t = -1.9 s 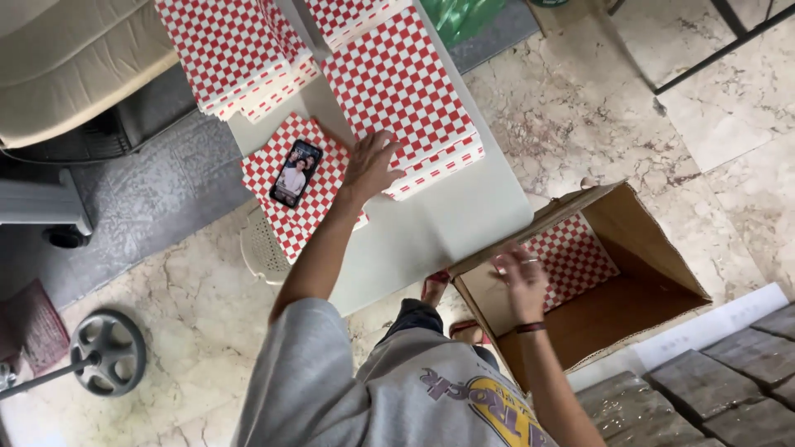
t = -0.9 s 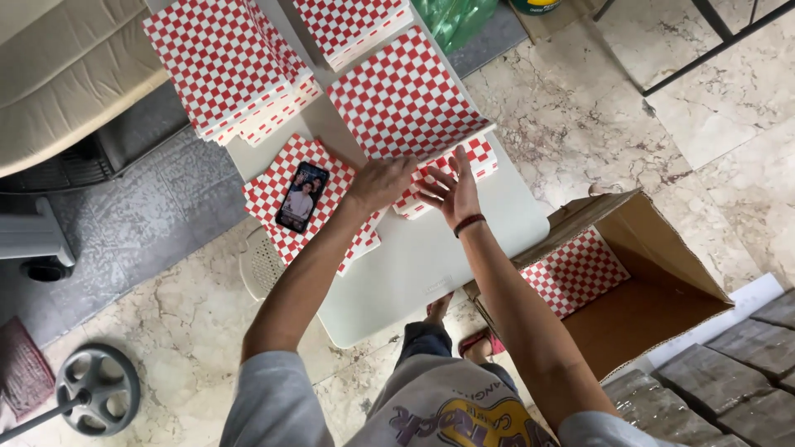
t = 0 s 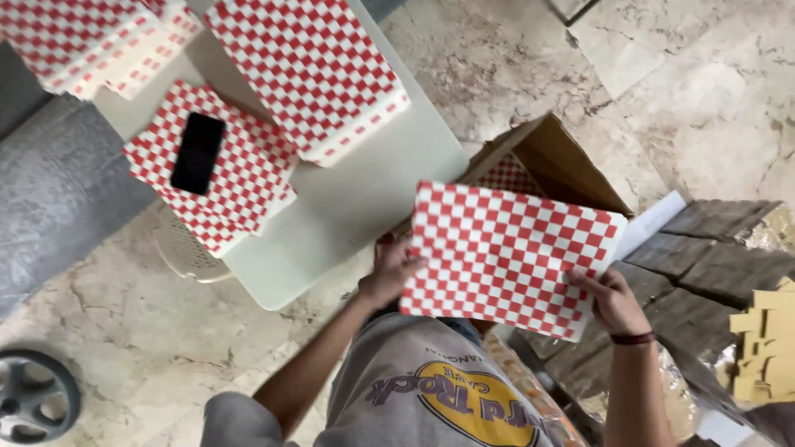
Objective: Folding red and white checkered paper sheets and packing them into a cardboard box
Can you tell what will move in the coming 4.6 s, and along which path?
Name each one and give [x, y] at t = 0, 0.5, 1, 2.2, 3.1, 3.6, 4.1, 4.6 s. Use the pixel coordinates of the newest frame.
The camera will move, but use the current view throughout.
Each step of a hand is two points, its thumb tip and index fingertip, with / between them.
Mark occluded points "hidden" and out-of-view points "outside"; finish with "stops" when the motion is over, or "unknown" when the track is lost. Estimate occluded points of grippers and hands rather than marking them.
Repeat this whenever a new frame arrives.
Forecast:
bundle of red and white checkered sheets: [507, 258] [528, 236] [471, 224] [465, 239] [469, 226] stops
beige perforated plastic stool: [193, 246] [193, 246] [193, 246] [193, 246] [193, 246] [193, 246] [193, 246] [215, 257]
left hand: [431, 259]/[434, 245] [482, 267]/[471, 255] [445, 258]/[435, 257] [451, 267]/[413, 257] [450, 260]/[421, 245] [409, 284]/[407, 274] [263, 264]/[272, 267] [226, 284]/[242, 289]
right hand: [567, 267]/[566, 264] [561, 222]/[562, 211] [496, 205]/[496, 198] [481, 208]/[496, 206] [494, 195]/[494, 192] [527, 177]/[537, 190] [428, 328]/[425, 306] [408, 355]/[408, 334]

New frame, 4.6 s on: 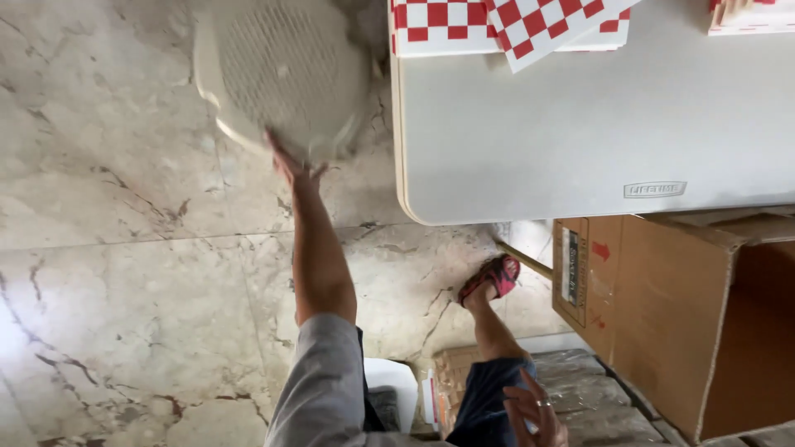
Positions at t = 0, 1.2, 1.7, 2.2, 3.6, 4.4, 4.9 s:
open cardboard box: [689, 323] [736, 285] hidden hidden [731, 287] [792, 313] [792, 313]
beige perforated plastic stool: [283, 72] [479, 302] [479, 302] hidden hidden hidden hidden
left hand: [271, 129]/[274, 150] [618, 270]/[620, 266] [611, 155]/[591, 182] [587, 186]/[563, 194] outside outside outside
right hand: [509, 399]/[523, 369] [631, 337]/[624, 329] unknown

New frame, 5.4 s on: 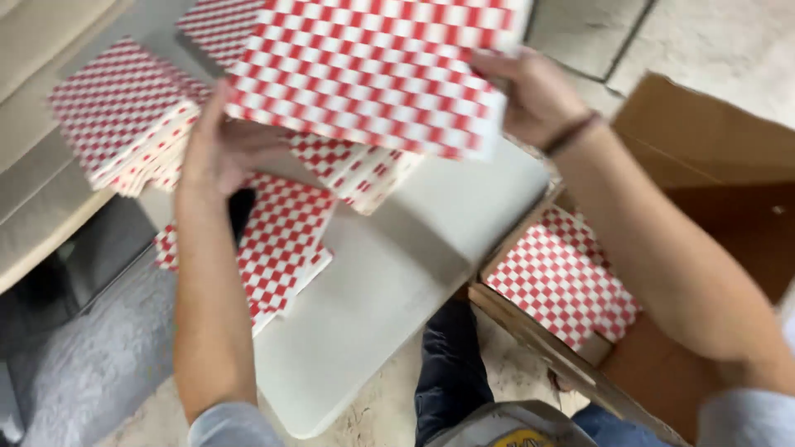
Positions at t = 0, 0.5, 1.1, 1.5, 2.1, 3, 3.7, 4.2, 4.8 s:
bundle of red and white checkered sheets: [373, 68] [361, 192] [376, 176] [645, 199] [628, 246] [619, 257] [703, 265] [709, 285] [667, 269]
open cardboard box: [640, 255] [640, 255] [640, 255] [640, 255] [629, 242] [575, 257] [631, 302] [743, 305] [744, 290]
left hand: [227, 85]/[260, 83] [288, 273]/[274, 243] [325, 259]/[313, 233] [586, 254]/[573, 236] [607, 266]/[594, 247] [596, 265]/[578, 260] [671, 242]/[682, 230] [671, 266]/[672, 254] [646, 240]/[650, 237]
right hand: [467, 63]/[455, 48] [436, 159]/[422, 144] [492, 139]/[481, 129] [767, 152]/[759, 140] outside [671, 297]/[647, 307] [580, 383]/[562, 385] outside outside

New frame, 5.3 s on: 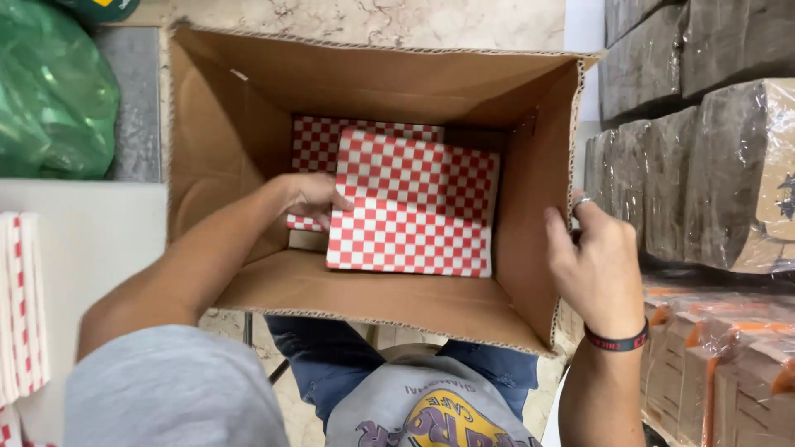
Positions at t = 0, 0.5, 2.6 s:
bundle of red and white checkered sheets: [414, 202] [418, 209] [369, 277]
open cardboard box: [379, 186] [376, 195] [305, 223]
left hand: [353, 208]/[358, 202] [358, 209]/[354, 206] outside
right hand: [553, 215]/[568, 238] [552, 217]/[578, 246] [414, 292]/[385, 256]

